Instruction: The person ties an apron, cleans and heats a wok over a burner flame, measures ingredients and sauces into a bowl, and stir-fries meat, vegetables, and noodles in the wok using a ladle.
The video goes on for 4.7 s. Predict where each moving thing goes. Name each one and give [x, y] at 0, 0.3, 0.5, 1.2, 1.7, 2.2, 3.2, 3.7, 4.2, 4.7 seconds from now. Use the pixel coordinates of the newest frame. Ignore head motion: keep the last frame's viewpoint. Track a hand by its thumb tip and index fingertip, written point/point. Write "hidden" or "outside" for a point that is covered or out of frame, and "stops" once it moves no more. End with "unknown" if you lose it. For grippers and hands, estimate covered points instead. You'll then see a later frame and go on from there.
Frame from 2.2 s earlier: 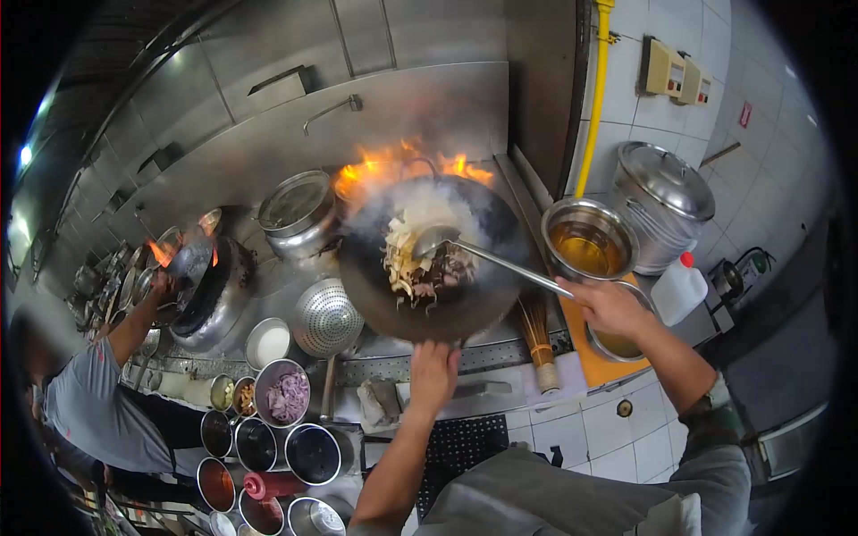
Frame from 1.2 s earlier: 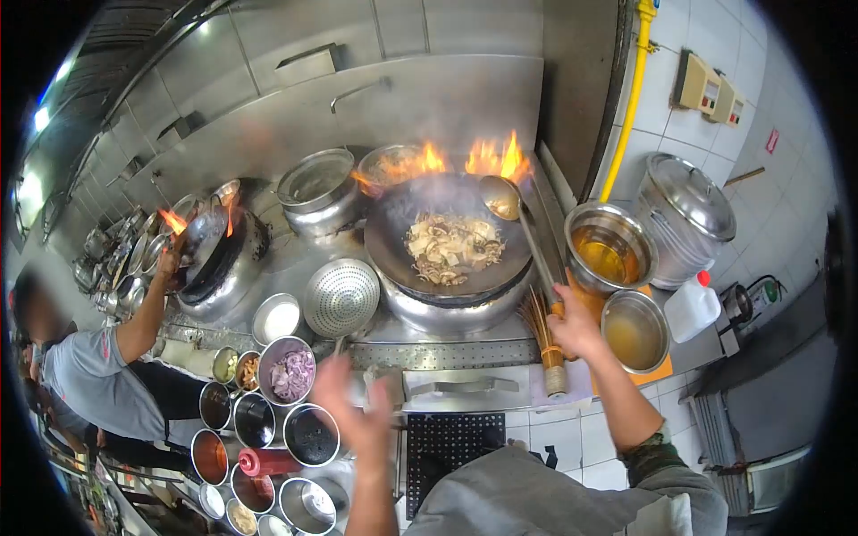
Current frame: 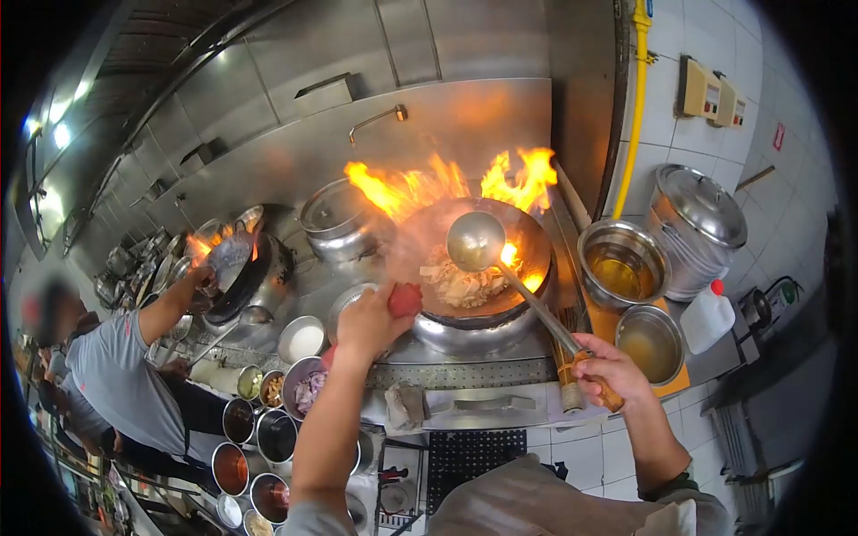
steel ladle with wooden handle: [534, 306] [546, 308] [549, 308] [517, 294] [525, 291] [553, 268] [549, 280] [539, 284] [532, 277] [574, 288]
red squeeze bottle: [375, 319] [374, 302] [379, 300] [325, 367] [272, 480] [289, 475] stops
left hand: [412, 319]/[395, 288] [419, 287]/[413, 271] [419, 282]/[418, 277] [331, 343]/[311, 323] [271, 468]/[242, 476] [494, 328]/[483, 315] [490, 337]/[483, 335] [491, 333]/[483, 329] [493, 334]/[486, 332] [486, 343]/[480, 342]
right hand: [582, 368]/[572, 338] [578, 370]/[570, 341] [578, 367]/[572, 338] [577, 360]/[564, 326] [574, 343]/[561, 310] [612, 314]/[602, 288] [612, 304]/[590, 279] [604, 313]/[588, 291] [595, 309]/[577, 286] [653, 305]/[631, 287]

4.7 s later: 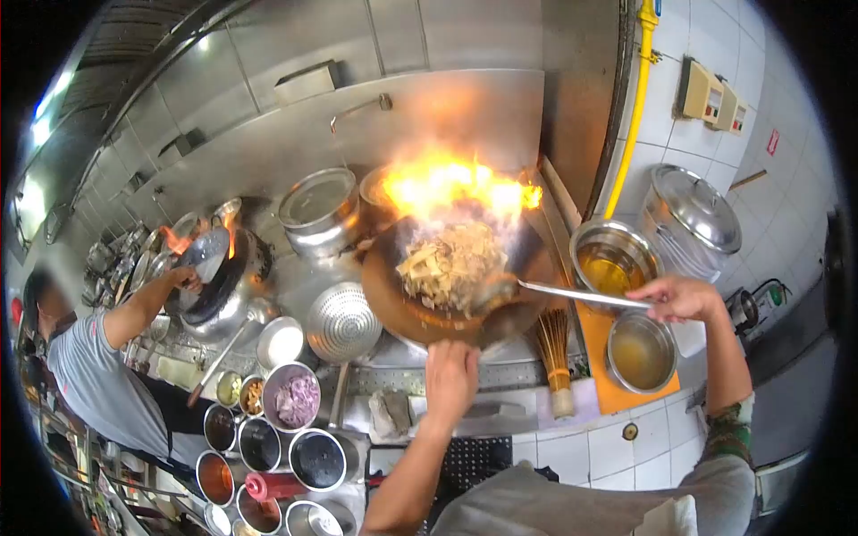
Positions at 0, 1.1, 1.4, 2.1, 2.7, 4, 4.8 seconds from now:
steel ladle with wooden handle: [570, 293] [547, 279] [516, 313] [373, 482] [371, 472] [539, 297] [544, 287]
left hand: [476, 352]/[471, 351] [487, 331]/[480, 320] [463, 424]/[446, 402] [432, 521]/[417, 507] [434, 512]/[421, 498] [495, 332]/[481, 327] [484, 357]/[475, 353]
right hand: [651, 314]/[629, 294] [588, 327]/[575, 302] [567, 372]/[552, 338] [442, 519]/[419, 485] [459, 503]/[434, 477] [635, 322]/[605, 302] [610, 318]/[587, 294]

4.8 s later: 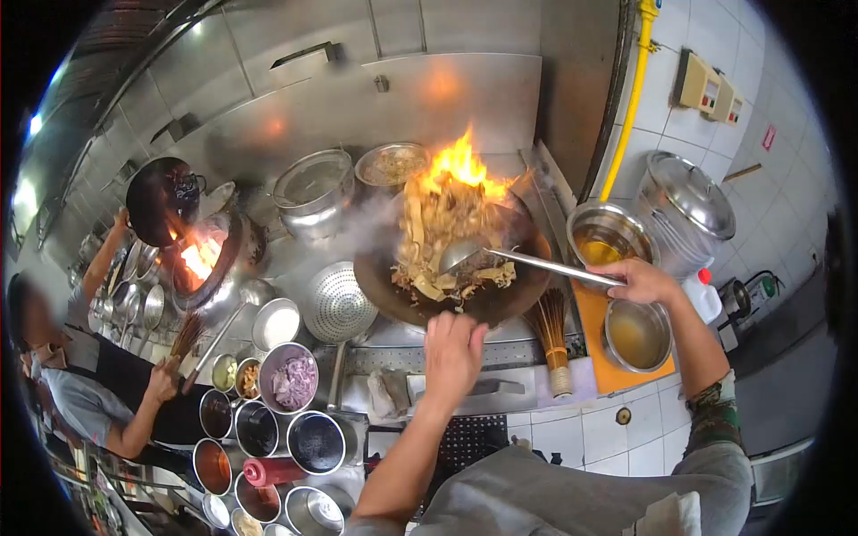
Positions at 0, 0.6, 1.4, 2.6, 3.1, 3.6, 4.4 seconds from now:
large black wok: [452, 261] [455, 240] [451, 245] [451, 253] [454, 254] [448, 241] [459, 269]
steel ladle with wooden handle: [543, 264] [519, 252] [524, 252] [533, 265] [540, 253] [584, 243] [555, 268]
left hand: [485, 332]/[476, 328] [479, 329]/[472, 326] [481, 322]/[473, 321] [484, 323]/[474, 322] [487, 318]/[478, 316] [473, 312]/[465, 306] [490, 341]/[482, 337]
right hand: [608, 296]/[586, 271] [590, 286]/[566, 261] [589, 279]/[566, 256] [615, 281]/[591, 259] [617, 278]/[593, 256] [656, 261]/[632, 244] [628, 295]/[604, 272]

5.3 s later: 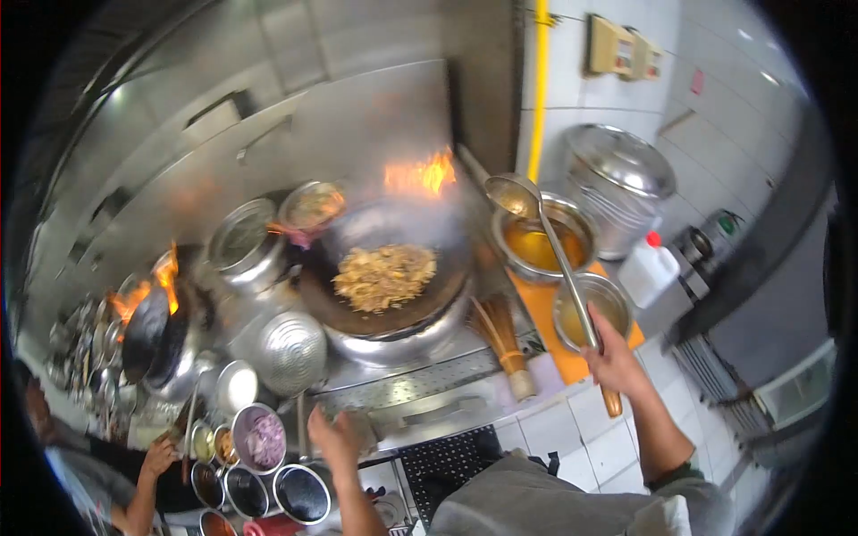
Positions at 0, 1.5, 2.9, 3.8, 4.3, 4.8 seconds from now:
large black wok: [385, 265] [388, 282] [378, 265] [382, 300] [384, 281] [385, 270]
steel ladle with wooden handle: [564, 268] [486, 286] [472, 301] [479, 293] [480, 286] [470, 285]
grey cloth: [359, 431] [407, 368] [392, 347] [415, 396] [412, 360] [413, 348]
left hand: [343, 416]/[318, 406] [393, 344]/[406, 339] [374, 330]/[385, 329] [398, 380]/[406, 373] [394, 339]/[406, 339] [395, 329]/[407, 327]
right hand: [588, 350]/[588, 312] [574, 301]/[543, 281] [538, 363]/[528, 334] [561, 309]/[534, 288] [567, 299]/[540, 279] [547, 296]/[520, 277]

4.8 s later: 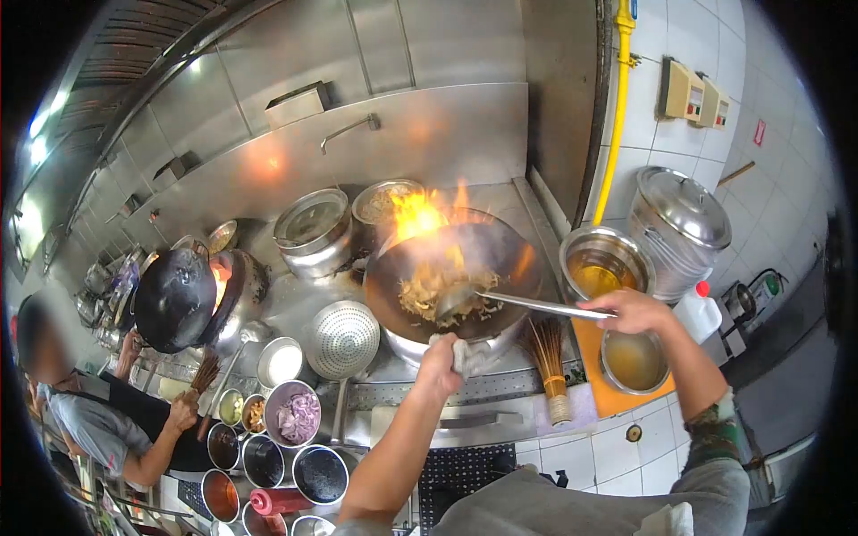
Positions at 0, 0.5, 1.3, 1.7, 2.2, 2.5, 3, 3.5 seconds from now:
large black wok: [453, 277] [450, 276] [455, 295] [449, 277] [437, 344] [415, 384] [347, 507] outside
steel ladle with wooden handle: [534, 304] [515, 298] [557, 299] [550, 305] [521, 356] [520, 407] [471, 455] outside
grey cloth: [468, 355] [457, 361] [470, 382] [479, 399] [463, 447] [450, 486] outside outside
left hand: [453, 334]/[465, 334] [454, 341]/[464, 339] [455, 361]/[465, 352] [476, 383]/[454, 364] [451, 425]/[457, 413] [431, 470]/[437, 456] outside outside
right hand: [600, 326]/[579, 305] [582, 326]/[563, 303] [603, 356]/[590, 324] [566, 332]/[561, 323] [572, 401]/[557, 393] [563, 414]/[542, 420] [561, 449]/[525, 460] outside

